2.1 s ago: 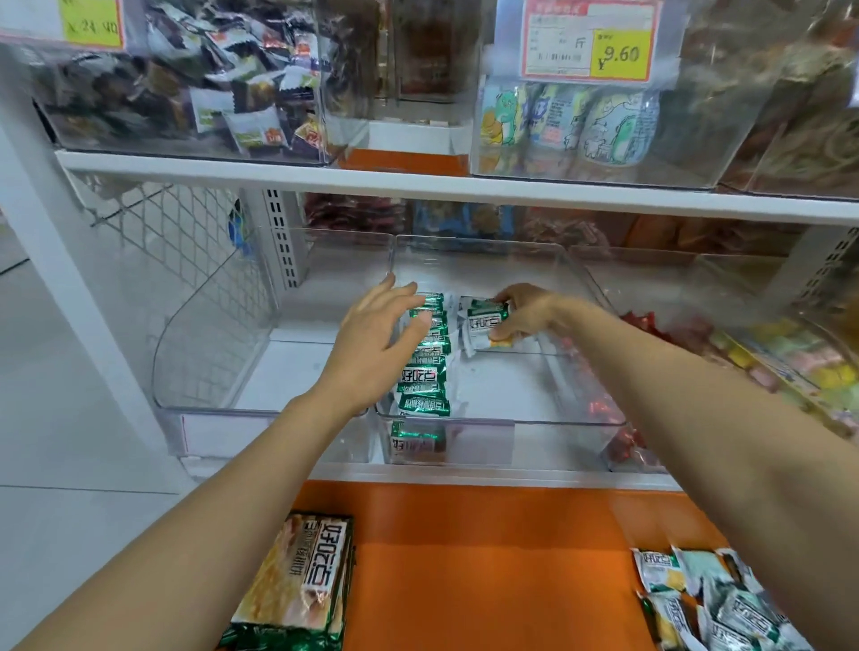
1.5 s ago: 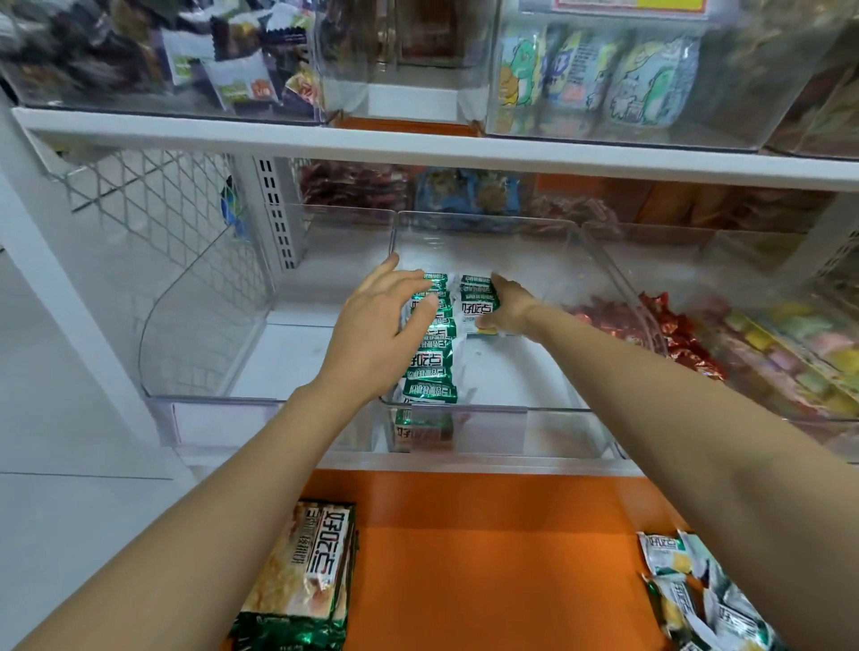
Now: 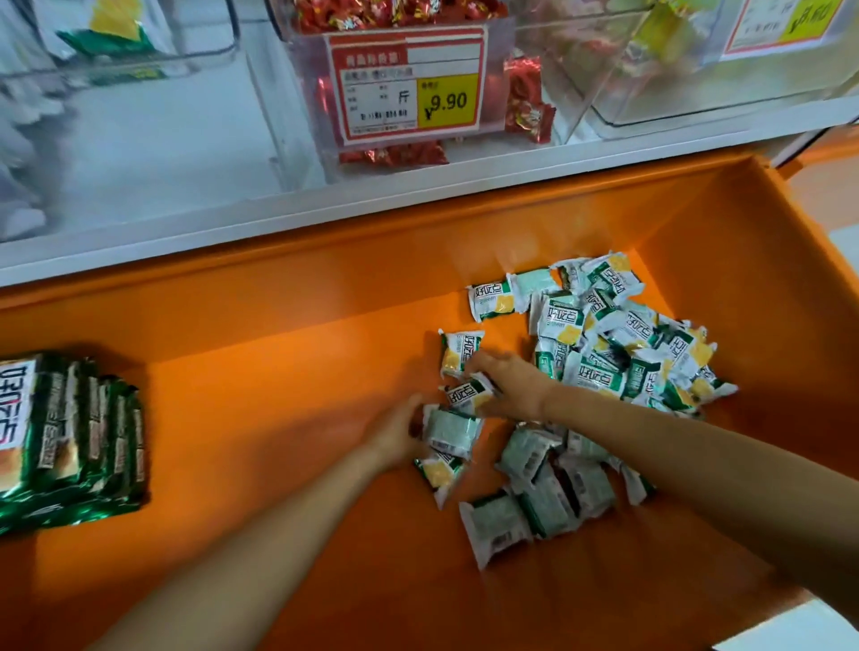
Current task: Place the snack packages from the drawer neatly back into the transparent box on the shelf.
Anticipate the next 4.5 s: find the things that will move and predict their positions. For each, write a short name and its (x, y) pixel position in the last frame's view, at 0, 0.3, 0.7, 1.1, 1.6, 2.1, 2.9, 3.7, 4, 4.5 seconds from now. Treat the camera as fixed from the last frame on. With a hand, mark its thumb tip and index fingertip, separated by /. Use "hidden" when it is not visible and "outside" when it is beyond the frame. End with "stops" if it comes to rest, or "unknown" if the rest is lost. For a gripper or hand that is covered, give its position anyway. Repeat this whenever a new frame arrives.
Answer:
pair of green-white cracker packets: (471, 392) (454, 400) (437, 433) (429, 420) (356, 345) outside outside hidden hidden hidden
green-white cracker packet: (452, 431) (424, 419) (400, 424) (377, 403) (242, 315) outside outside outside hidden outside
green-white cracker packet: (439, 474) (398, 467) (387, 470) (360, 457) (211, 423) outside outside outside hidden outside
left hand: (431, 453)/(436, 409) (413, 428)/(407, 401) (402, 427)/(386, 404) (374, 416)/(358, 393) (232, 353)/(209, 315) outside unknown
right hand: (476, 414)/(467, 372) (459, 411)/(452, 369) (429, 425)/(431, 385) (429, 414)/(429, 375) (365, 346)/(350, 282) outside outside unknown

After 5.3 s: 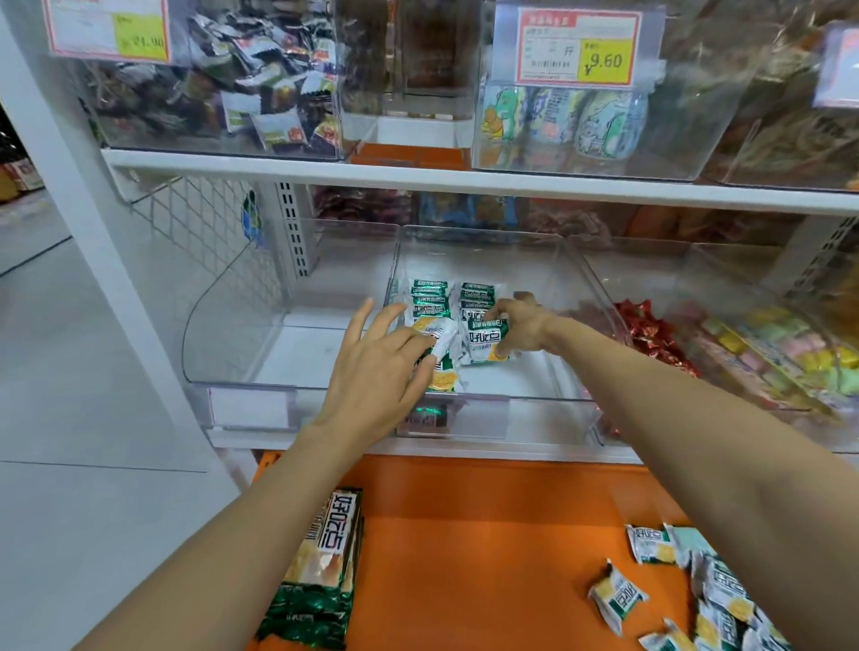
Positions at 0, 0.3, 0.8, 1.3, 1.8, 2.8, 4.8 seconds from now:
green-white cracker packet: (436, 336) (438, 335) (446, 340) (455, 282) (415, 298) (488, 359) (466, 373)
green-white cracker packet: (442, 375) (442, 375) (442, 375) (442, 375) (440, 368) (490, 342) hidden
left hand: (428, 352)/(426, 350) (427, 350)/(427, 347) (427, 353)/(429, 341) (460, 298)/(425, 288) (411, 302)/(406, 269) (456, 379)/(449, 366) (560, 626)/(565, 628)
right hand: (498, 353)/(486, 316) (488, 356)/(482, 316) (452, 300)/(456, 306) (473, 312)/(467, 284) (453, 376)/(451, 347) (506, 380)/(496, 333) (580, 638)/(571, 610)

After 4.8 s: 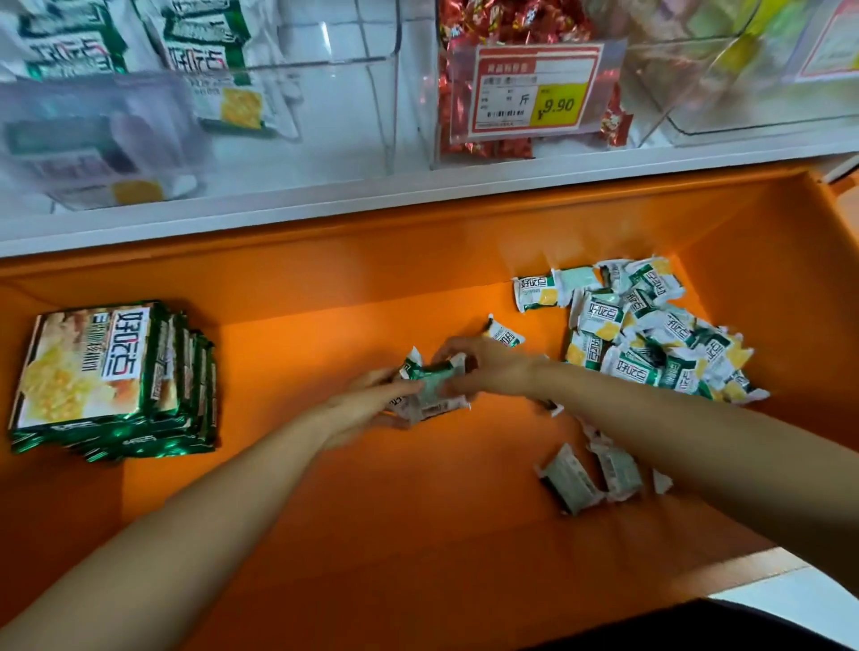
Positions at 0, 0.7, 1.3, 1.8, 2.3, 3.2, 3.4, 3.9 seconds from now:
green-white cracker packet: (417, 389) (332, 329) (223, 369) (301, 456) hidden (219, 100) (203, 90) (64, 1)
green-white cracker packet: (442, 381) (391, 299) (317, 328) (231, 380) hidden (229, 123) (215, 118) (221, 130)
left hand: (417, 387)/(420, 388) (334, 338)/(319, 324) (226, 363)/(244, 368) (298, 455)/(314, 382) unknown
right hand: (439, 392)/(435, 369) (368, 319)/(407, 281) (339, 347)/(349, 291) (258, 424)/(218, 274) unknown

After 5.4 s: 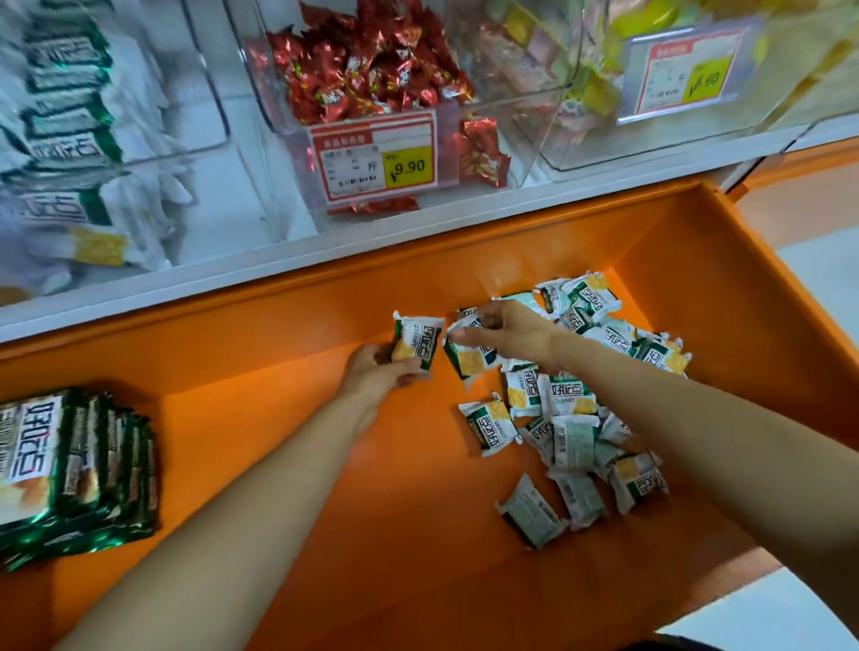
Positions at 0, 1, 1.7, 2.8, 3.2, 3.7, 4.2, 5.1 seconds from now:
green-white cracker packet: (416, 341) outside outside outside outside outside outside outside
green-white cracker packet: (470, 348) outside outside (0, 204) (40, 210) (54, 234) stops
left hand: (419, 367)/(405, 355) outside outside outside outside outside outside outside
right hand: (450, 333)/(482, 333) outside/(2, 247) outside (8, 158)/outside (6, 170)/(56, 170) (79, 186)/(60, 162) outside outside

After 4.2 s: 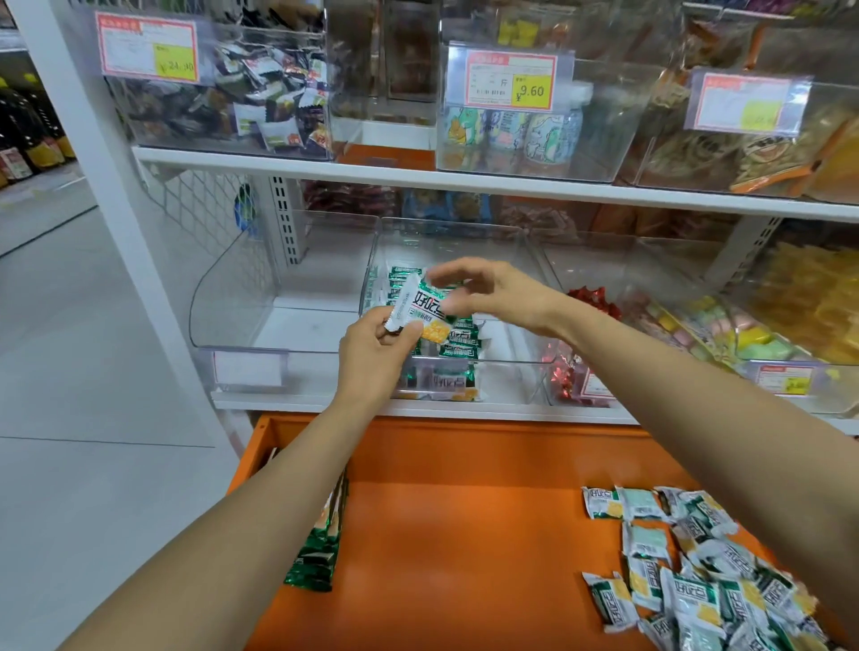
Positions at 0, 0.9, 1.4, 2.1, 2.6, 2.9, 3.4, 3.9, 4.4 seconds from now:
green-white cracker packet: (423, 307) (485, 277) (481, 285) (491, 291) stops
green-white cracker packet: (611, 601) (611, 601) (611, 601) (611, 601) (617, 600) (600, 604) (543, 505) (499, 465) (494, 436)
green-white cracker packet: (644, 581) (644, 581) (644, 581) (644, 581) (644, 574) (630, 580) (594, 498) (545, 486) (522, 456)
left hand: (419, 321)/(416, 308) (440, 364)/(424, 343) (428, 362)/(402, 336) (547, 504)/(542, 501) (618, 600)/(617, 562) (589, 587)/(579, 572) (537, 498)/(534, 490) (505, 469)/(504, 469) (518, 440)/(510, 428)
right hand: (441, 303)/(432, 280) (499, 273)/(497, 263) (492, 290)/(489, 288) (578, 465)/(568, 462) (651, 588)/(646, 548) (626, 586)/(641, 549) (591, 507)/(594, 488) (549, 495)/(540, 468) (519, 459)/(514, 428)

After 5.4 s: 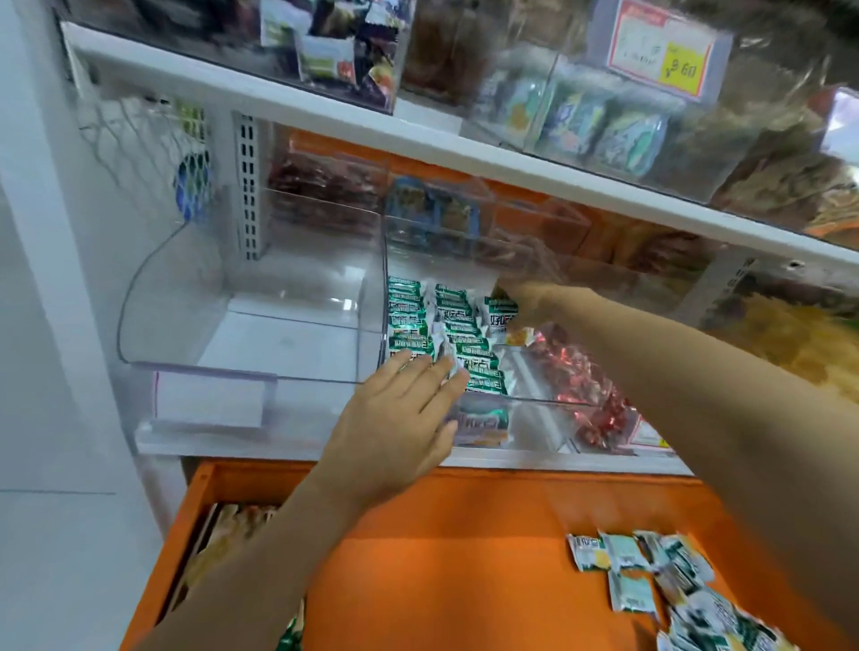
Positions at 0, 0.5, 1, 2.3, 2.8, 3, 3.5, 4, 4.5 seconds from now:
green-white cracker packet: (499, 307) (492, 312) (487, 302) hidden hidden hidden (514, 318) (514, 318) hidden
green-white cracker packet: hidden hidden hidden (630, 639) (567, 606) (553, 606) (578, 560) (590, 493) (583, 349)
green-white cracker packet: hidden hidden hidden outside outside (632, 614) (607, 568) (638, 514) (628, 365)
left hand: (450, 416)/(455, 371) (437, 391)/(431, 358) (433, 394)/(425, 369) outside/(602, 631) (567, 607)/(555, 592) (555, 607)/(532, 590) (591, 547)/(585, 558) (619, 514)/(590, 476) (630, 376)/(582, 331)
right hand: (510, 325)/(499, 300) (497, 334)/(497, 308) (486, 317)/(482, 288) outside/(622, 604) outside/(622, 650) (627, 615)/(618, 600) (607, 572)/(598, 555) (635, 527)/(616, 474) (634, 360)/(613, 313)

